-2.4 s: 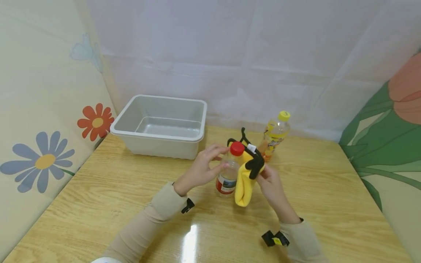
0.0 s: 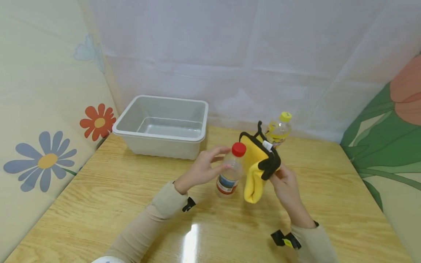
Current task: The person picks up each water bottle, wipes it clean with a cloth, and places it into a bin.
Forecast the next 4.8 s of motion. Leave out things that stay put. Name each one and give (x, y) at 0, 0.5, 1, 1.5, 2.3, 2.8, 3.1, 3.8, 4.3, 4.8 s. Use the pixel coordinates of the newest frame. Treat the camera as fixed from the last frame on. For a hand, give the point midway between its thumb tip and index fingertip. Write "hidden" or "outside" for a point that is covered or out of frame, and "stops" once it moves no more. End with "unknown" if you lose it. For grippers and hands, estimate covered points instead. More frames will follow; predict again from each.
yellow cloth with black trim: (258, 163) (253, 159) (250, 163) (247, 173) (245, 186) (253, 178) (256, 173) (260, 159) (254, 156) (251, 160)
right hand: (269, 167) (264, 164) (258, 167) (254, 172) (252, 180) (260, 177) (265, 174) (271, 163) (265, 161) (259, 160)

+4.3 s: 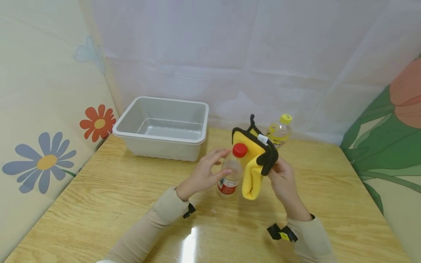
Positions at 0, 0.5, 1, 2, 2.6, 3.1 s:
clear water bottle with red cap: (232, 171) (232, 171) (232, 171) (234, 164) (228, 130) (215, 100)
yellow cloth with black trim: (255, 158) (252, 162) (249, 171) (259, 181) (265, 188) (266, 188)
left hand: (235, 162) (234, 161) (234, 162) (238, 157) (229, 122) (217, 91)
right hand: (266, 163) (261, 162) (256, 168) (268, 178) (276, 186) (276, 186)

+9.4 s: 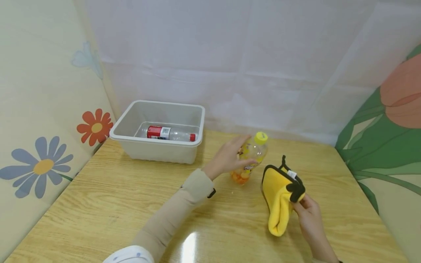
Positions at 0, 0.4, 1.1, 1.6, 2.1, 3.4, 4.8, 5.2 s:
yellow cloth with black trim: (281, 196) (279, 195) (278, 193) (278, 187) (275, 181) (259, 171) (249, 197) (250, 197)
orange drink bottle with yellow cap: (250, 159) (245, 164) (238, 176) stops
left hand: (259, 149) (254, 154) (244, 167) (241, 172) (241, 173) (240, 173) (243, 173) (244, 173)
right hand: (295, 195) (294, 195) (293, 193) (291, 187) (289, 180) (268, 176) (256, 187) (258, 188)

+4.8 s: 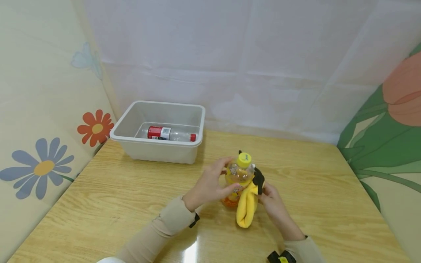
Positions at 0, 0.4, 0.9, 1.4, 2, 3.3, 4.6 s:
yellow cloth with black trim: (249, 197) (250, 197) (258, 181) (264, 169) (262, 164) (254, 183) (254, 192)
right hand: (256, 187) (258, 188) (267, 181) (275, 172) (273, 166) (262, 179) (260, 183)

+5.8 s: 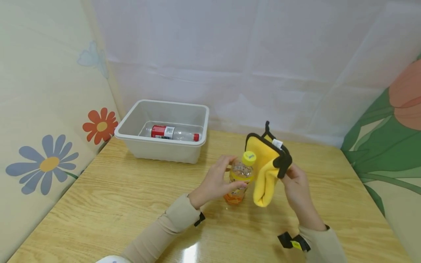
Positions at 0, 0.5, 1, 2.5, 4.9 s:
yellow cloth with black trim: (267, 165) (264, 166) (263, 170) (253, 192) (265, 165)
right hand: (279, 166) (275, 164) (272, 168) (259, 186) (275, 165)

